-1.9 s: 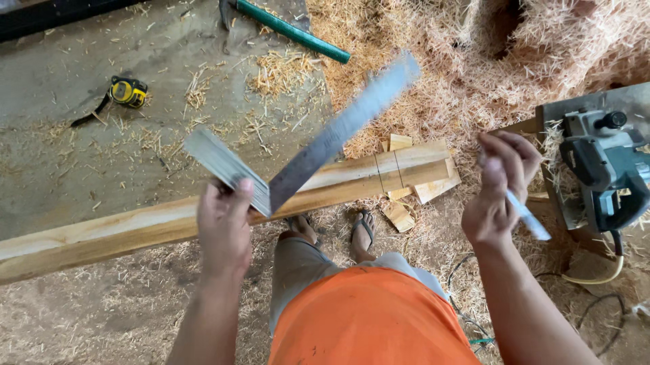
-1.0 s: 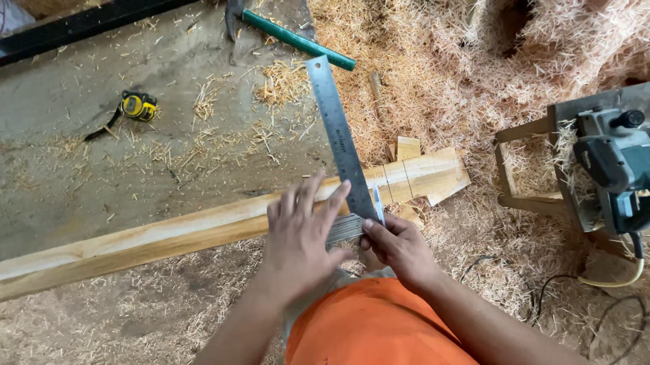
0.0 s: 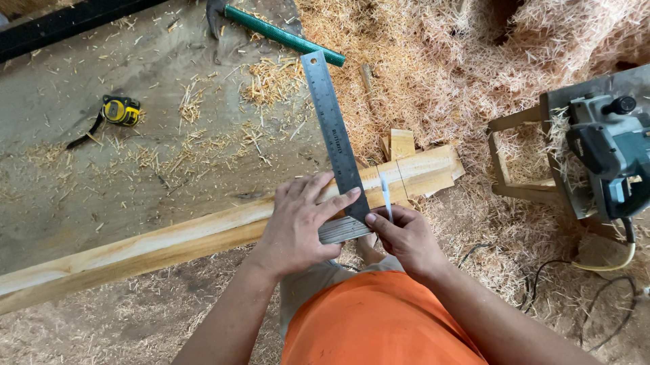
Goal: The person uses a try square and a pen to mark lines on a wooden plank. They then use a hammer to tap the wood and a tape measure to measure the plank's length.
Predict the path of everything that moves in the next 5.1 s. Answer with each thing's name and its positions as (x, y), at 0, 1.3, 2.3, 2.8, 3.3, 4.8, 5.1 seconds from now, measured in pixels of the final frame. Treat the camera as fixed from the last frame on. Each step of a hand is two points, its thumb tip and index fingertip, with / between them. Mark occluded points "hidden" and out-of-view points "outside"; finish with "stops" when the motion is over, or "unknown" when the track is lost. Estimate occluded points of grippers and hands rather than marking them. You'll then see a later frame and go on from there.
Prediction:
metal try square: (342, 167) (337, 173) (339, 173) (337, 173) (337, 173) (335, 171) (310, 193)
white ballpoint pen: (386, 198) (411, 210) (419, 227) (418, 227) (426, 215) (455, 204) (444, 201)
left hand: (337, 249)/(356, 192) (338, 254)/(357, 195) (337, 254)/(357, 196) (337, 255)/(356, 196) (339, 254)/(356, 195) (340, 252)/(352, 199) (335, 260)/(324, 229)
right hand: (370, 218)/(365, 222) (385, 201)/(383, 194) (391, 215)/(389, 213) (389, 215)/(387, 213) (392, 199)/(388, 194) (431, 194)/(410, 194) (437, 200)/(423, 202)

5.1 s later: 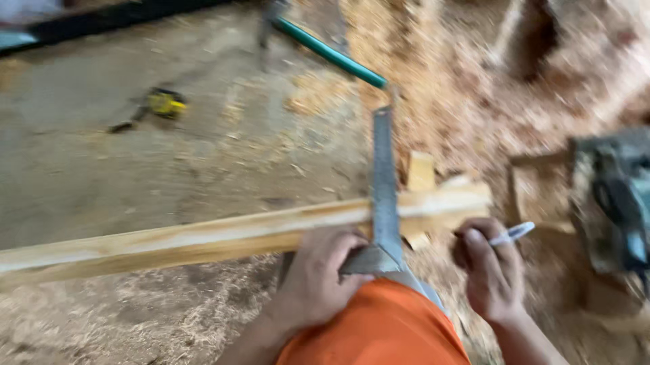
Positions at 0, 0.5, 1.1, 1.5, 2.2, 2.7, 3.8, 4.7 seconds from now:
metal try square: (385, 213) (259, 145) (177, 137) stops
white ballpoint pen: (503, 237) (317, 147) (248, 143) stops
green-handled claw hammer: (317, 46) (317, 46) (329, 68) (306, 57) (467, 300) (606, 244) (535, 299) (511, 290)
left hand: (369, 277)/(362, 244) (257, 180)/(265, 167) (187, 175)/(191, 162) (247, 91)/(250, 89) (219, 66)/(218, 59) (202, 89)/(201, 84) (409, 185)/(406, 178) (409, 185)/(407, 181)
right hand: (476, 232)/(460, 232) (355, 162)/(356, 155) (380, 104)/(393, 94) (369, 117)/(390, 117) (447, 312)/(455, 329) (546, 288)/(545, 304) (503, 337)/(509, 339) (498, 325)/(499, 328)

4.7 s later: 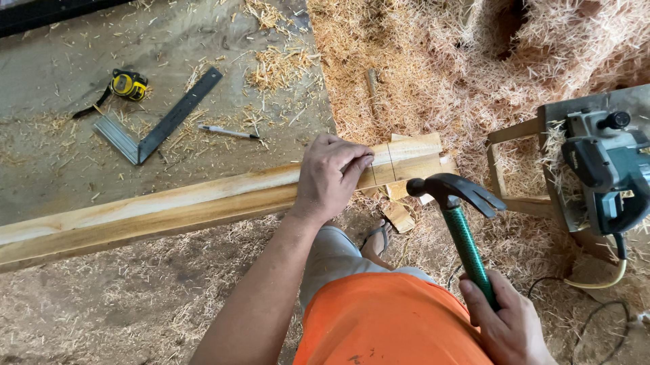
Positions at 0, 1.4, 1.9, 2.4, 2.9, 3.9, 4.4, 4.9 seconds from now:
white ballpoint pen: (229, 132) (229, 132) (229, 132) (229, 132) (229, 132) (160, 192) (262, 267) (464, 252)
green-handled claw hammer: (463, 238) (432, 201) (431, 207) (419, 129) (284, 77) (216, 55) stops
yellow and black tape measure: (128, 84) (128, 84) (128, 84) (128, 84) (128, 84) (125, 191) hidden hidden
left hand: (372, 158)/(370, 155) (368, 162)/(363, 162) (366, 165)/(365, 158) (231, 211)/(225, 197) (163, 142)/(149, 116) (133, 151)/(147, 141) (248, 262)/(257, 242) (205, 226)/(212, 212)
right hand: (463, 279)/(467, 284) (452, 261)/(457, 246) (451, 263)/(451, 248) (445, 223)/(454, 188) (314, 112)/(322, 100) (167, 211)/(178, 193) (256, 273)/(261, 267) (445, 241)/(439, 231)

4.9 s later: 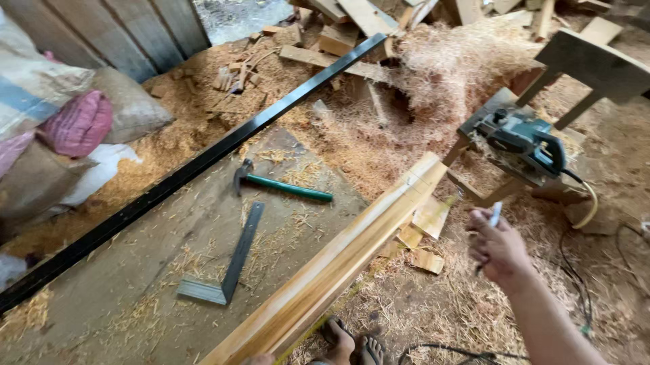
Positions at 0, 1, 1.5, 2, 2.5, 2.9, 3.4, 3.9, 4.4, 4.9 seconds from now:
white ballpoint pen: (494, 218) (466, 295) (390, 358) outside outside outside outside outside outside outside
left hand: (289, 352)/(287, 335) outside/(263, 335) outside outside outside outside outside outside outside outside
right hand: (479, 218)/(470, 217) (447, 294)/(444, 292) (373, 362)/(379, 361) outside outside outside outside outside outside outside

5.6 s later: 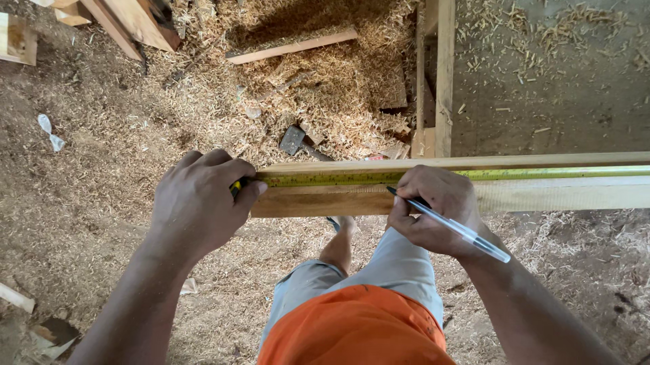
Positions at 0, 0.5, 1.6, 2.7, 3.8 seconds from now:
white ballpoint pen: (449, 224) (447, 222) (472, 239) outside hidden
yellow and black tape measure: (239, 186) (235, 178) (234, 172) outside hidden
left hand: (263, 185)/(248, 178) (262, 186)/(247, 179) (251, 181)/(238, 173) (418, 264)/(427, 251) outside
right hand: (397, 195)/(406, 194) (399, 192)/(406, 194) (413, 203)/(427, 202) outside outside

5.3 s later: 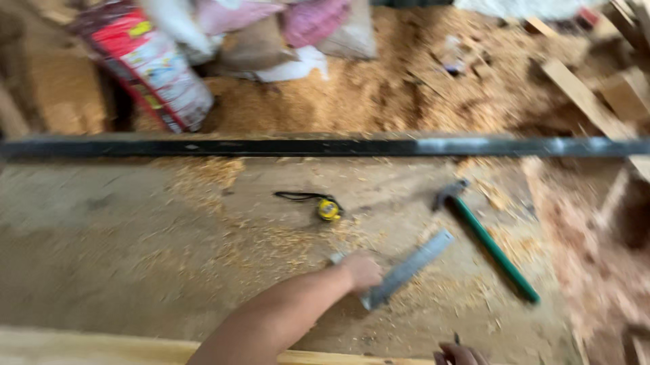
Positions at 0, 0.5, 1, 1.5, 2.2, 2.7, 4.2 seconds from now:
metal try square: (396, 279) (255, 305) outside outside outside outside outside
white ballpoint pen: (457, 341) (353, 296) (248, 251) (143, 206) (24, 173) (15, 160) outside
left hand: (370, 280)/(370, 281) (244, 311)/(259, 309) outside (26, 298)/(38, 287) outside/(8, 225) outside outside

